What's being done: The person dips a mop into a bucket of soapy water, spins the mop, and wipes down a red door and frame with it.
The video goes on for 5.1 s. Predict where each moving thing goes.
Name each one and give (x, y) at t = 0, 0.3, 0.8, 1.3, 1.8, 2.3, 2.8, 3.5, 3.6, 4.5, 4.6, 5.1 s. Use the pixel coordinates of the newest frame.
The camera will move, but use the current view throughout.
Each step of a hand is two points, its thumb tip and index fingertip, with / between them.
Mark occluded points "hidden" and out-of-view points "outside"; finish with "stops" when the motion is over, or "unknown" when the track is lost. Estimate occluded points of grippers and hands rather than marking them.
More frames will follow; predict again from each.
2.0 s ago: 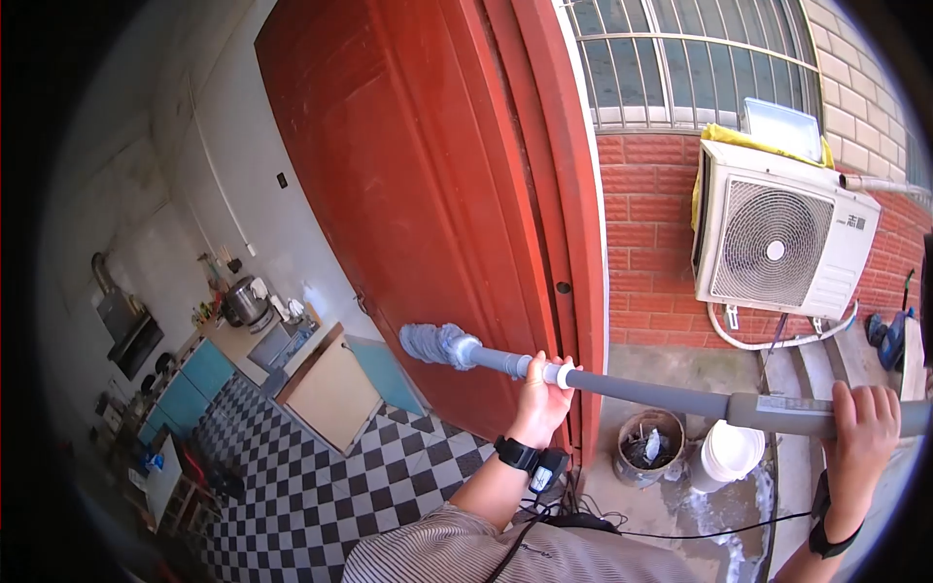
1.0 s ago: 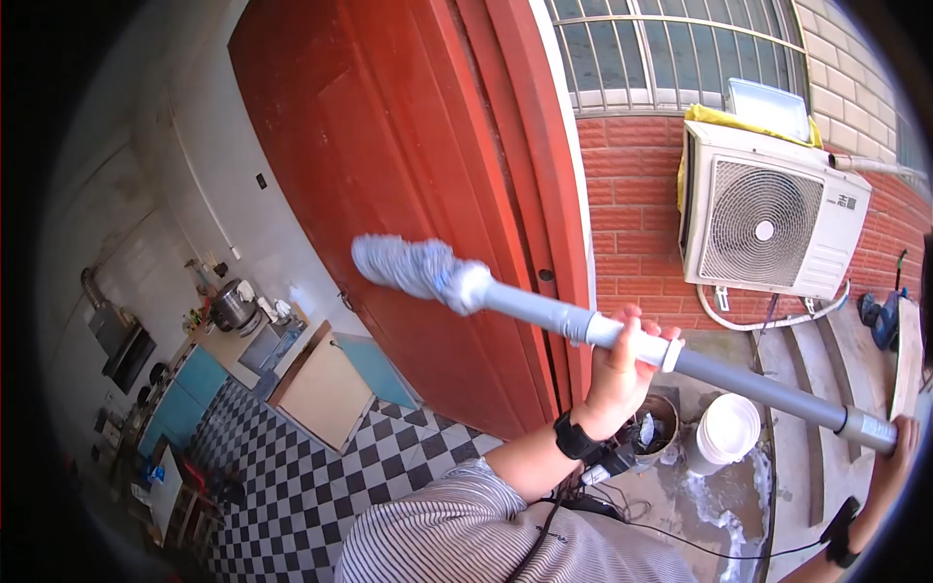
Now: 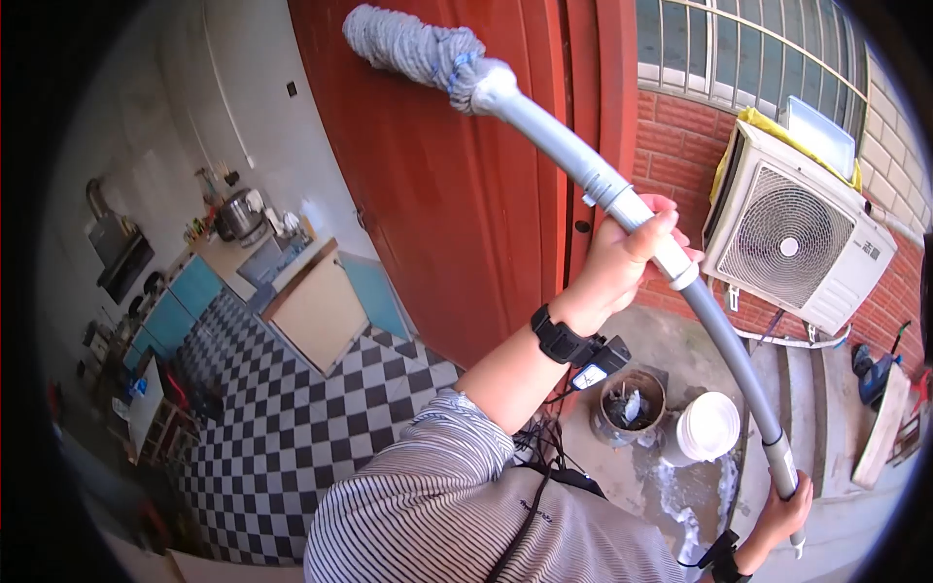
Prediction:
grey twist mop: (679, 273) (627, 336) (588, 391) (517, 335) (486, 331) (542, 399) (574, 320) (661, 397) (658, 399) (620, 442) (617, 398) (563, 126)
left hand: (668, 210)/(670, 205) (602, 297)/(605, 297) (578, 368)/(583, 373) (507, 303)/(509, 309) (488, 315)/(490, 322) (536, 381)/(543, 390) (564, 279)/(567, 282) (664, 364)/(666, 365) (662, 366)/(664, 367) (653, 438)/(650, 431) (651, 381)/(648, 376) (621, 115)/(575, 71)
right hand: (780, 481)/(798, 471) (804, 462)/(819, 448) (773, 459)/(776, 453) (677, 467)/(686, 459) (657, 427)/(661, 408) (688, 501)/(694, 490) (682, 478)/(698, 474) (752, 521)/(758, 518) (746, 522)/(754, 519) (626, 543)/(637, 536) (614, 513)/(624, 509) (558, 408)/(559, 415)

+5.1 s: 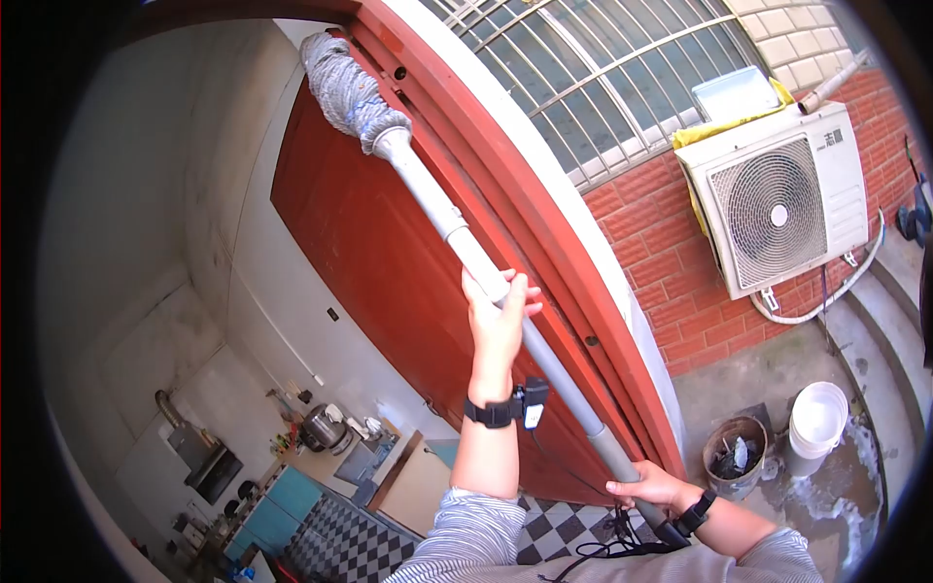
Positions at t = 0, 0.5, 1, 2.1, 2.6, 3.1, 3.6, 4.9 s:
grey twist mop: (500, 294) (521, 297) (540, 299) (607, 365) (620, 379) (688, 536) (694, 454) (731, 515)
left hand: (519, 272)/(486, 257) (569, 323)/(504, 294) (584, 326)/(524, 296) (647, 388)/(597, 353) (605, 360)/(618, 350) (673, 507)/(688, 483) (685, 400)/(681, 397) (715, 488)/(725, 472)
right hand: (608, 481)/(617, 488) (635, 486)/(640, 488) (635, 480)/(649, 479) (693, 504)/(701, 500) (697, 515)/(708, 511) outside (732, 560)/(737, 555) outside

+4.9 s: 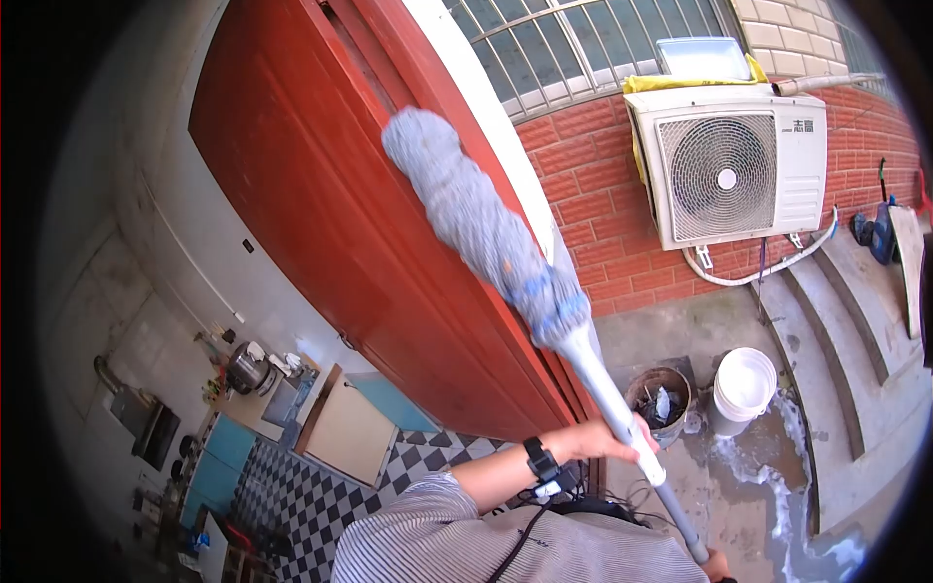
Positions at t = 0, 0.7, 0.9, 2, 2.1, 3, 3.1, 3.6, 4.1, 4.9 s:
grey twist mop: (655, 475) (627, 367) (644, 393) (615, 407) (618, 400) (513, 437) (507, 443) (521, 386) (586, 390) (613, 285)
left hand: (639, 453)/(650, 436) (578, 324)/(584, 317) (588, 354)/(595, 349) (545, 380)/(563, 361) (543, 376)/(562, 355) (477, 429)/(489, 422) (476, 437)/(485, 432) (471, 382)/(484, 371) (516, 372)/(533, 356) (499, 285)/(508, 255)
right hand: (690, 560)/(698, 553) (713, 464)/(724, 463) (749, 473)/(757, 466) (731, 488)/(740, 482) (745, 473)/(752, 469) (665, 452)/(665, 446) (659, 454)/(656, 448) (715, 373)/(719, 370) (724, 453)/(731, 440) (825, 329)/(826, 305)

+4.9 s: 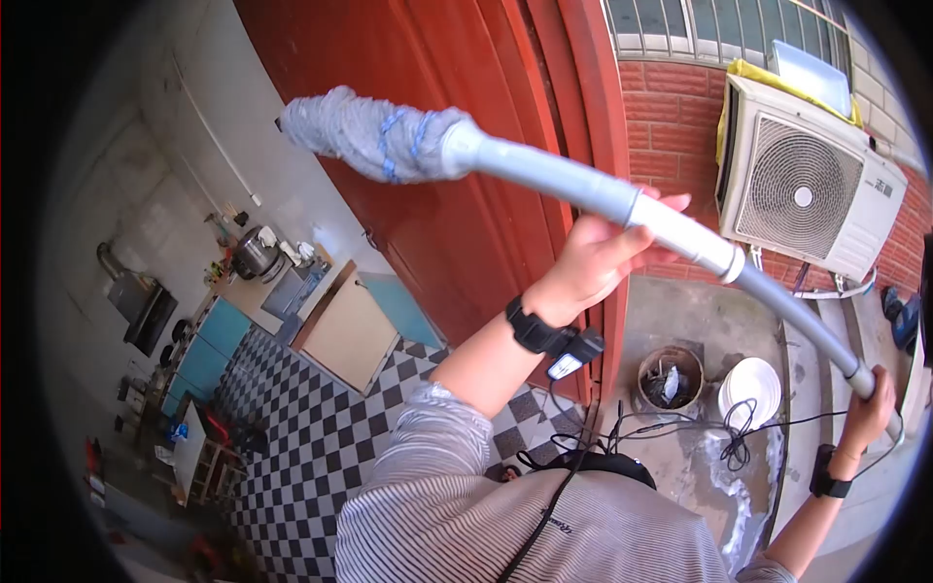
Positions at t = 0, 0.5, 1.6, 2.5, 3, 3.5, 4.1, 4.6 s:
grey twist mop: (729, 262) (807, 261) (775, 312) (673, 334) (711, 339) (898, 360) (819, 405) (875, 447)
left hand: (647, 223)/(656, 190) (742, 238)/(743, 214) (671, 303)/(688, 277) (625, 335)/(636, 312) (627, 319)/(643, 281) (867, 292)/(866, 200) (763, 388)/(778, 320) (872, 407)/(887, 293)

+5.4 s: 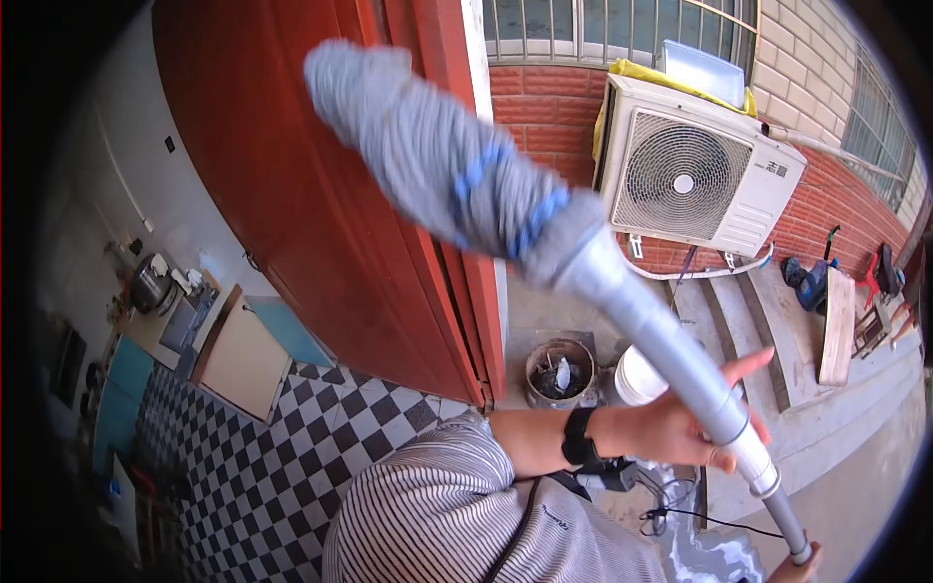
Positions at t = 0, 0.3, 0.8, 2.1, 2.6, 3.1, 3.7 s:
grey twist mop: (762, 480) (767, 454) (729, 503) (467, 432) (428, 464) (493, 452) (493, 417)
left hand: (734, 473)/(763, 344) (745, 440)/(761, 320) (694, 492)/(724, 406) (439, 403)/(439, 415) (404, 460)/(411, 467) (433, 447)/(439, 451) (471, 425)/(468, 422)
right hand: (807, 531)/(809, 544) (797, 526)/(801, 527) (787, 545)/(789, 553) (656, 471)/(666, 450) (586, 430)/(591, 411) (656, 389)/(664, 380) (706, 369)/(707, 365)

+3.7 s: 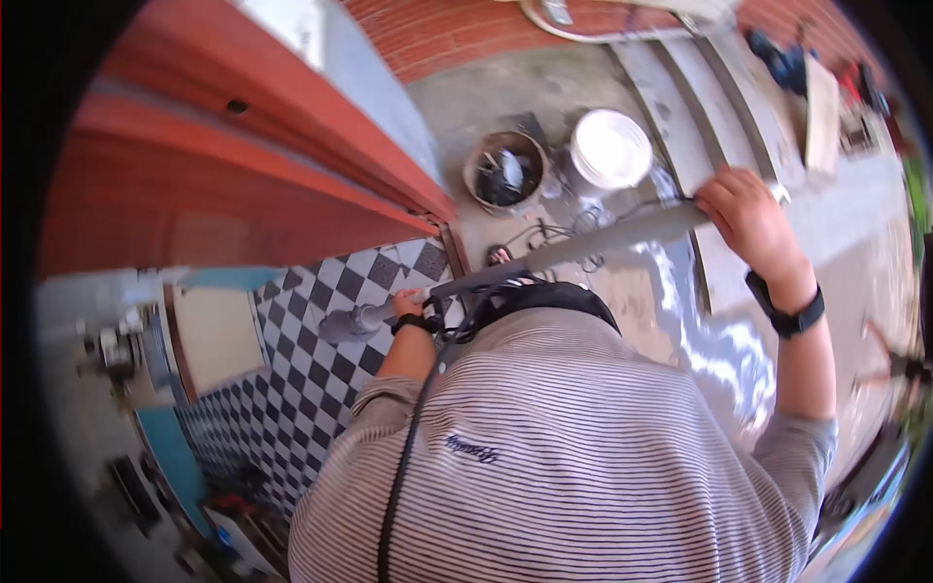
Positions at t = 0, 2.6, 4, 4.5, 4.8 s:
grey twist mop: (426, 296) (683, 147) (676, 106) (655, 171) (661, 161)
left hand: (422, 284)/(417, 282) (549, 152)/(556, 169) (489, 99)/(501, 119) (542, 176)/(548, 192) unknown
right hand: (708, 197)/(709, 190) (847, 151)/(849, 162) (828, 141)/(830, 149) (842, 169)/(847, 179) unknown

